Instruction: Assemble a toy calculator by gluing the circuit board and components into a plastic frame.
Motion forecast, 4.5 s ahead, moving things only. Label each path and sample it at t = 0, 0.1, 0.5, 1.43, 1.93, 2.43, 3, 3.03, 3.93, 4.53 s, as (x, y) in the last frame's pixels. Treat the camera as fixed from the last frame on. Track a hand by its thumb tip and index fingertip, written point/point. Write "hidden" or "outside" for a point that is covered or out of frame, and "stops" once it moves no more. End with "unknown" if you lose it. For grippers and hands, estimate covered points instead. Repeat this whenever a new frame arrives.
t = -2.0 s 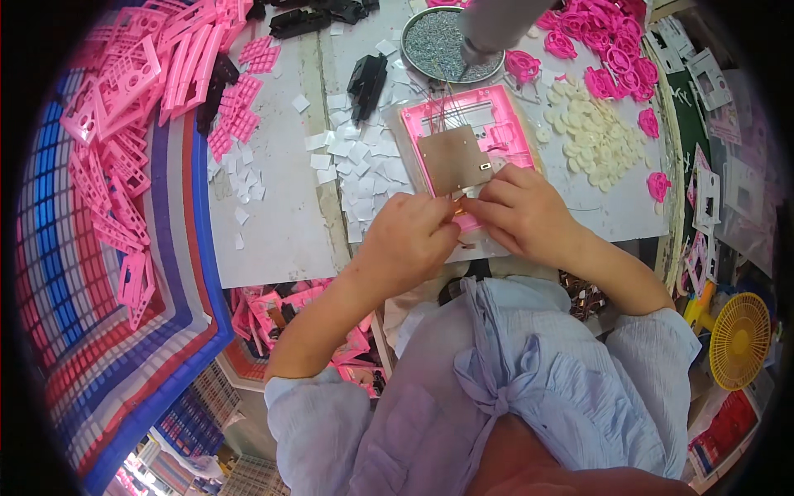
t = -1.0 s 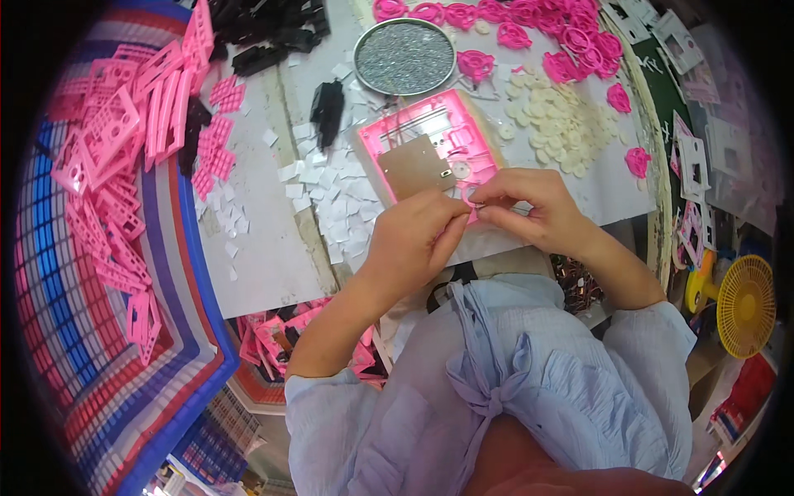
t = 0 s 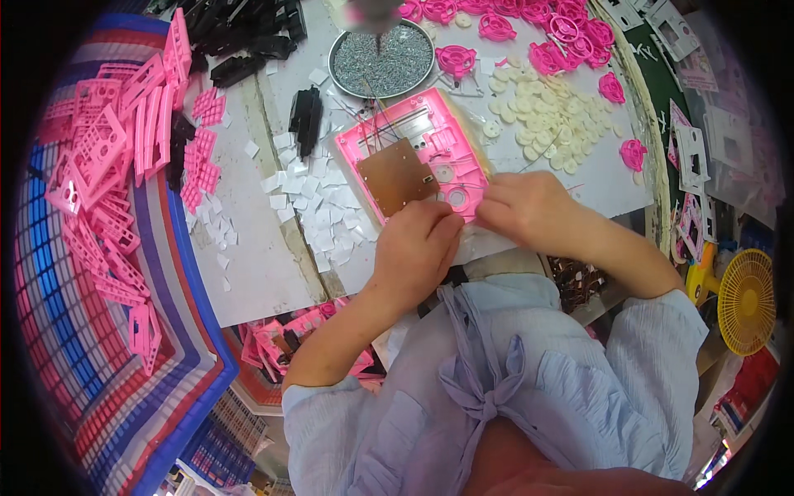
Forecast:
left hand: (456, 233)/(460, 217) (454, 232)/(462, 218) (452, 239)/(478, 215) (382, 151)/(368, 136) (371, 113)/(350, 109) (385, 127)/(383, 107) (365, 139)/(365, 120) (362, 142)/(364, 124) (390, 140)/(387, 136) (408, 141)/(405, 134)
right hand: (482, 224)/(491, 212) (481, 219)/(486, 206) (503, 225)/(492, 210) (396, 130)/(405, 119) (408, 191)/(391, 182) (408, 113)/(390, 96) (394, 116)/(399, 108) (397, 113)/(404, 106) (409, 115)/(415, 109) (442, 174)/(444, 166)

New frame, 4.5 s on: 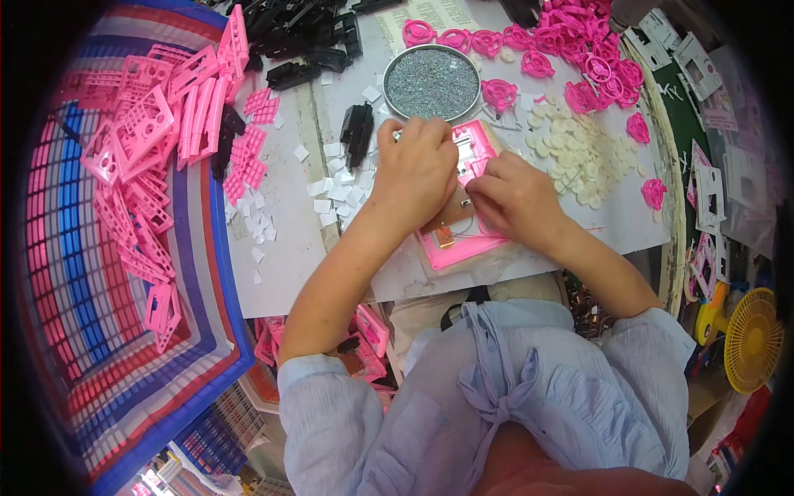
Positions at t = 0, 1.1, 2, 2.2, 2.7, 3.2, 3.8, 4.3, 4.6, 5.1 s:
left hand: (450, 166)/(448, 159) (451, 159)/(448, 149) (450, 156)/(443, 152) (451, 161)/(446, 157) (454, 164)/(448, 159) (453, 149)/(447, 148) (400, 140)/(394, 133) (426, 191)/(416, 164) (441, 172)/(435, 166) (443, 173)/(438, 169)
right hand: (478, 199)/(481, 192) (481, 191)/(479, 179) (474, 169)/(470, 162) (486, 184)/(478, 177) (498, 189)/(476, 184) (489, 193)/(470, 177) (415, 147)/(411, 136) (460, 159)/(462, 151) (464, 165)/(465, 154) (468, 174)/(457, 156)

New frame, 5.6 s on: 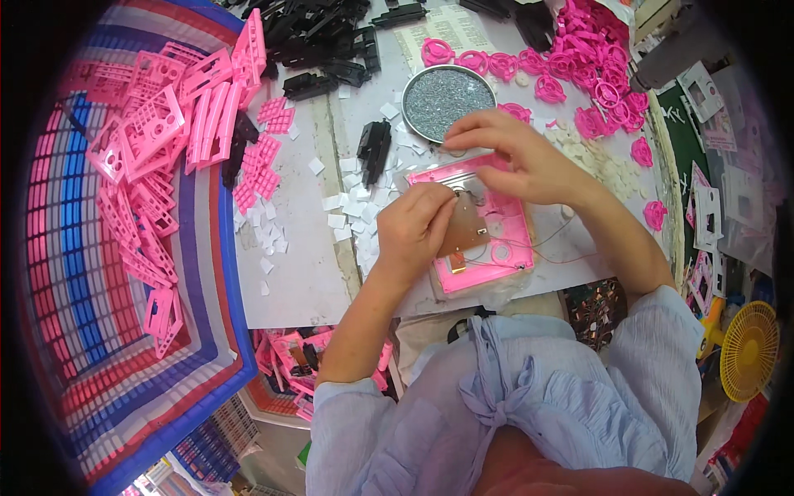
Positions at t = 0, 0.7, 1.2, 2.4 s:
black plastic battery compartment: (370, 50) (370, 50) (416, 40) (478, 223)
left hand: (451, 201)/(451, 195) (452, 205)/(448, 198) (431, 203)/(426, 197) (436, 202)/(431, 196)
right hand: (484, 179)/(454, 157) (388, 93)/(374, 65) (408, 39)/(407, 9) (501, 228)/(489, 182)

